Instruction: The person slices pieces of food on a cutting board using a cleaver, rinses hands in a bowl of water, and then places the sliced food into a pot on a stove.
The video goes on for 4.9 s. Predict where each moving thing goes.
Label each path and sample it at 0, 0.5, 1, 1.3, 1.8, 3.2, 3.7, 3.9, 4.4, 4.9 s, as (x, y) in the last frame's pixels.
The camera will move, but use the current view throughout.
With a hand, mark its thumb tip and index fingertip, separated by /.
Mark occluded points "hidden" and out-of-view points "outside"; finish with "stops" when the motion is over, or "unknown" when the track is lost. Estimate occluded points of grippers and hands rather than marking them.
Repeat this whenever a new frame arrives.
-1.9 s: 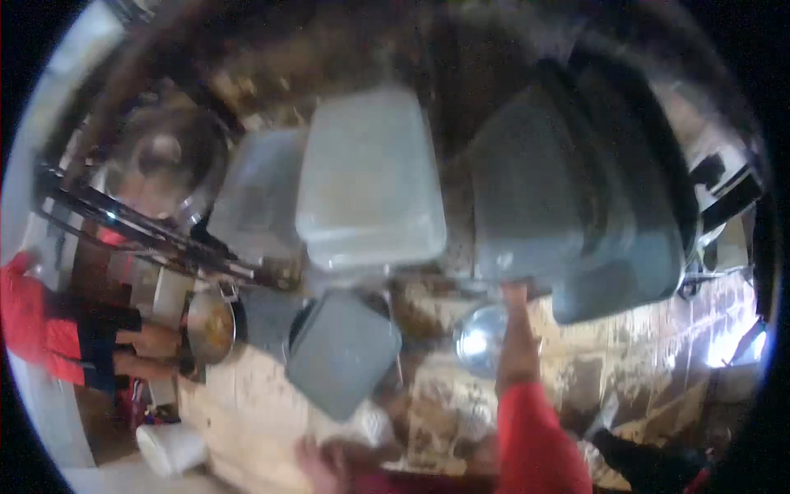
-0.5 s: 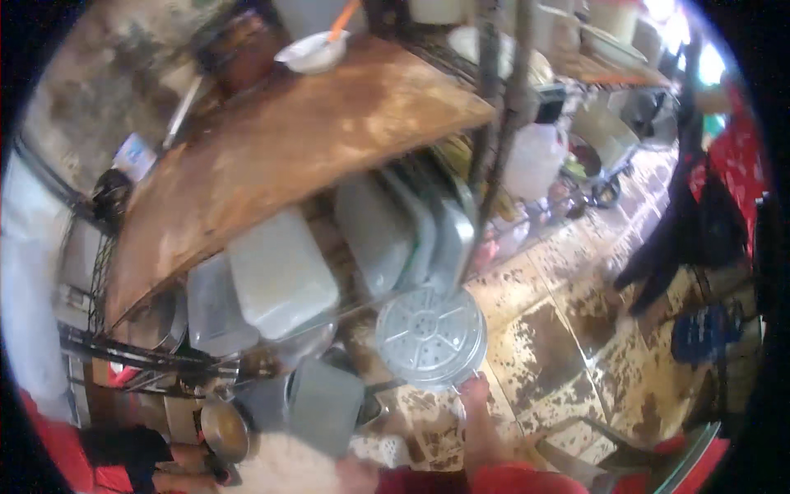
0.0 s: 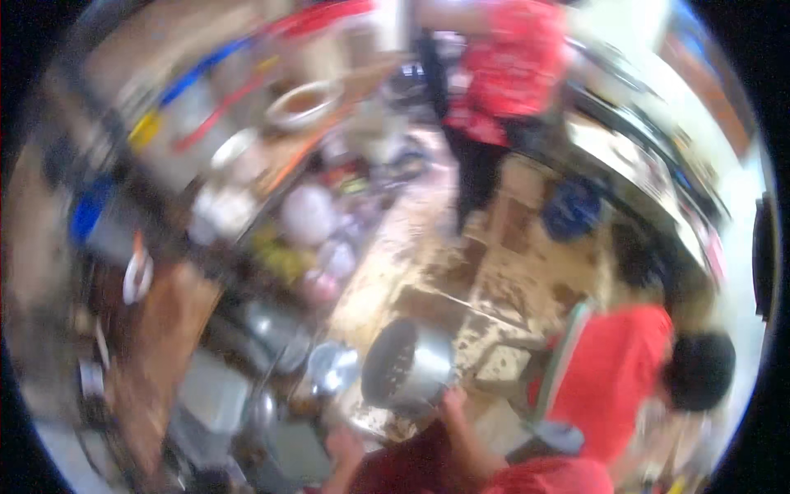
metal steamer pot: (407, 367) (472, 260) (551, 233) (616, 223) (680, 215) (658, 175) stops
left hand: (357, 439)/(344, 430) (367, 326)/(363, 320) (440, 222)/(440, 219) (530, 199)/(529, 199) (593, 153)/(590, 155) (599, 157)/(593, 156) (608, 176)/(602, 174) (648, 194)/(647, 192) (696, 236)/(698, 236) (703, 260)/(704, 262)
right hand: (437, 382)/(435, 381) (490, 277)/(496, 271) (561, 229)/(565, 233) (619, 220)/(624, 224) (675, 224)/(681, 219) (661, 196)/(658, 186) (671, 209)/(674, 207) (669, 251)/(670, 252) (688, 305)/(687, 307) (704, 331)/(703, 333)

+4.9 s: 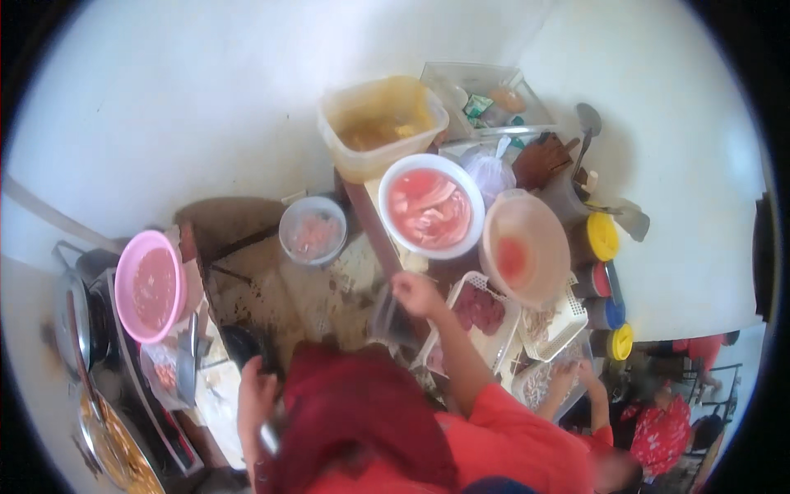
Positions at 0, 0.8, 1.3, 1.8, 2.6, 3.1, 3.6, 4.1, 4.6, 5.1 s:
plastic bag of raw meat: (489, 174) (481, 170) (487, 174) (501, 168) (434, 174) (266, 266) (207, 426) (217, 433) stops
steel cleaver: (188, 356) (188, 356) (188, 356) (188, 356) (188, 356) (188, 356) (188, 356) (189, 369) (175, 361) (187, 417)
knotted plastic bag top: (501, 149) (509, 157) (524, 178) (513, 172) (483, 157) (263, 208) (160, 423) (166, 426) (173, 442) (194, 458)
left hand: (269, 380)/(256, 359) (234, 345)/(227, 334) (228, 327)/(224, 314) (243, 320)/(236, 309) (259, 337)/(254, 328) (258, 373)/(247, 368) (227, 456)/(219, 459) (197, 424)/(190, 435) (196, 433)/(195, 439) (189, 438)/(185, 443)
right hand: (398, 288)/(395, 281) (498, 165)/(502, 171) (515, 178)/(515, 179) (527, 179)/(521, 178) (486, 170)/(475, 164) (280, 205)/(273, 215) (165, 414)/(172, 413) (199, 346)/(185, 348) (184, 345)/(176, 343) (181, 396)/(187, 392)

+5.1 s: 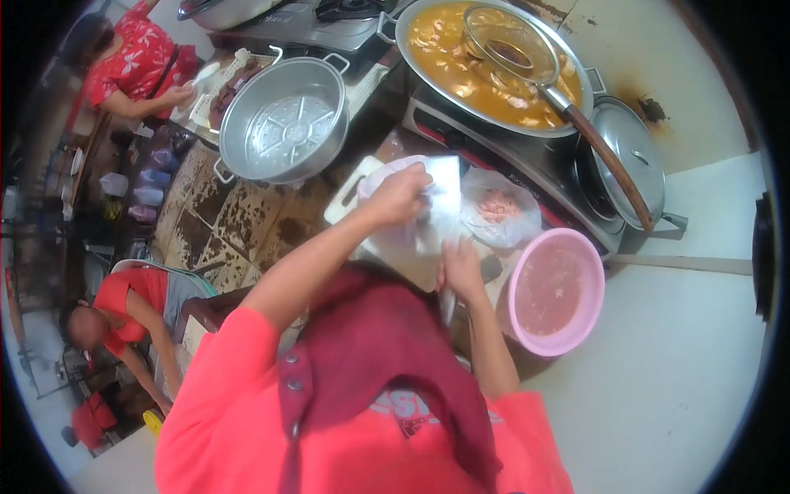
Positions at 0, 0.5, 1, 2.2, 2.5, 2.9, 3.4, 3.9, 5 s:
plastic bag of raw meat: (404, 195) (410, 197) (400, 198) (394, 201) (382, 195) (382, 195) (382, 195) (392, 197) (400, 214)
steel cleaver: (441, 212) (415, 230) (401, 236) (491, 169) (594, 303) outside outside (509, 361) (458, 204)
knotted plastic bag top: (404, 175) (367, 178) (333, 196) (280, 213) (378, 253) (455, 394) (457, 405) hidden hidden
left hand: (422, 196)/(424, 185) (381, 187)/(375, 181) (346, 197)/(347, 190) (291, 217)/(287, 210) (402, 270)/(403, 265) (451, 383)/(456, 380) (441, 392)/(450, 387) (392, 214)/(398, 205) (385, 169)/(373, 172)
right hand: (457, 244)/(454, 249) (433, 252)/(436, 263) (431, 256)/(432, 264) (500, 209)/(494, 216) (555, 335)/(547, 336) (457, 493)/(455, 488) (445, 492)/(442, 488) (465, 376)/(486, 358) (460, 262)/(479, 243)

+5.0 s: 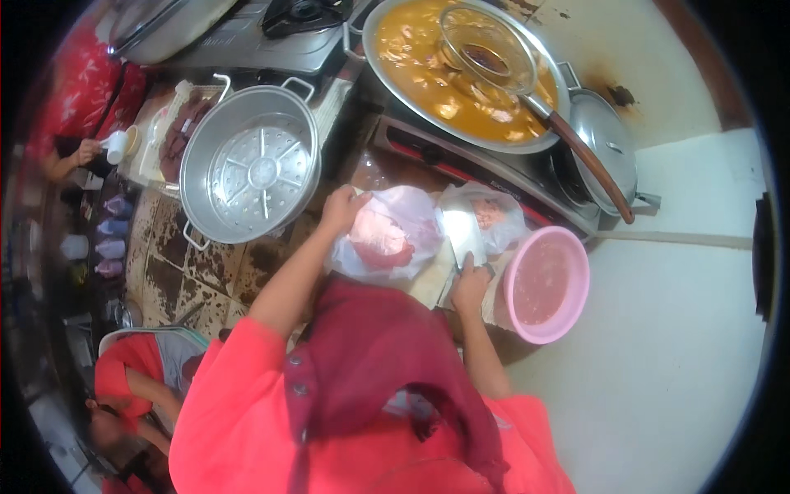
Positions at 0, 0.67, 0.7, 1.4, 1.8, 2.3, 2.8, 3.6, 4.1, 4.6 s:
plastic bag of raw meat: (386, 233) (383, 238) (385, 237) (393, 239) (399, 252) (415, 256) (403, 233) (403, 227) (401, 219) (407, 223)
steel cleaver: (463, 238) (460, 228) (460, 228) (460, 228) (460, 228) (460, 228) (460, 228) (488, 284) (488, 305) (522, 343)
left hand: (369, 197)/(356, 199) (388, 217)/(380, 196) (393, 214)/(383, 195) (375, 205)/(372, 196) (369, 216)/(370, 220) (403, 201)/(408, 194) (393, 180)/(381, 174) (385, 241)/(383, 224) (415, 232)/(413, 223) (420, 234)/(419, 225)
right hand: (456, 275)/(472, 253) (427, 233)/(430, 227) (430, 229)/(433, 224) (432, 243)/(444, 237) (447, 246)/(458, 239) (417, 279)/(455, 260) (419, 247)/(449, 235) (463, 295)/(471, 276) (462, 298)/(475, 273) (486, 299)/(486, 296)

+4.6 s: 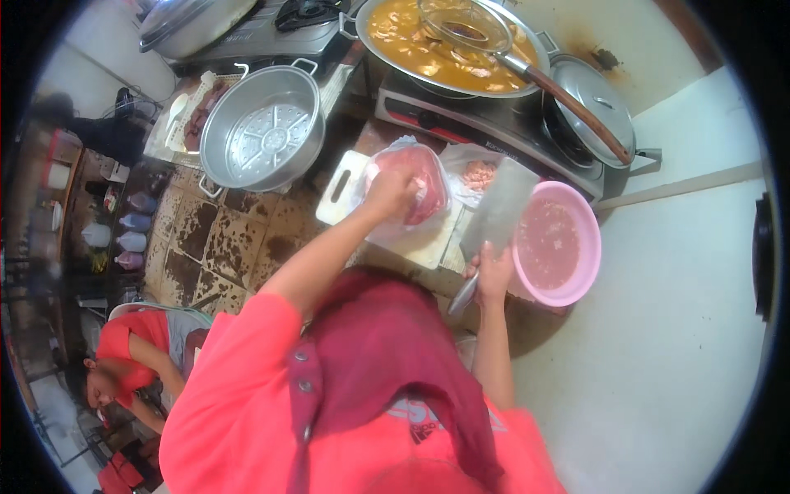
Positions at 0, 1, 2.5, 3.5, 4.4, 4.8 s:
steel cleaver: (499, 212) (449, 201) (396, 223) (389, 233) (386, 250) (412, 219)
left hand: (415, 184)/(414, 176) (421, 189)/(415, 179) (382, 182)/(382, 181) (371, 201)/(373, 204) (367, 200)/(369, 207) (388, 202)/(375, 194)
right hand: (485, 244)/(486, 243) (461, 231)/(464, 230) (437, 262)/(445, 256) (436, 269)/(443, 260) (431, 277)/(438, 270) (430, 245)/(441, 242)

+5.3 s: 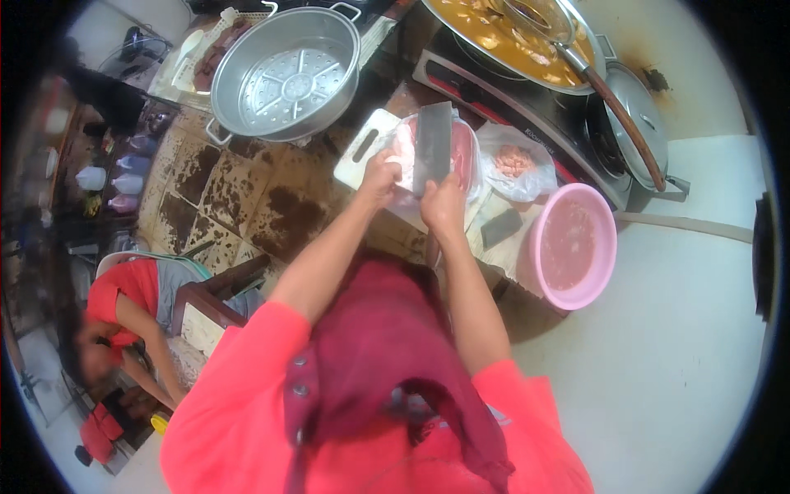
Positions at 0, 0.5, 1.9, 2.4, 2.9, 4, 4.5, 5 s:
plastic bag of raw meat: (430, 157) (434, 166) (426, 160) (425, 159) (429, 161) (433, 159) (438, 168) (444, 177)
steel cleaver: (432, 151) (472, 212) (467, 215) (456, 208) (443, 185) (419, 153) (421, 222) (478, 208)
left hand: (401, 174)/(401, 162) (398, 169)/(393, 162) (408, 203)/(391, 192) (410, 186)/(390, 166) (407, 165)/(390, 150) (397, 176)/(389, 163) (403, 185)/(398, 171) (428, 179)/(417, 168)
right hand: (432, 185)/(446, 184) (466, 249)/(470, 244) (461, 250)/(471, 250) (457, 245)/(466, 245) (446, 220)/(457, 220) (418, 187)/(432, 186) (431, 262)/(443, 260) (470, 245)/(481, 247)

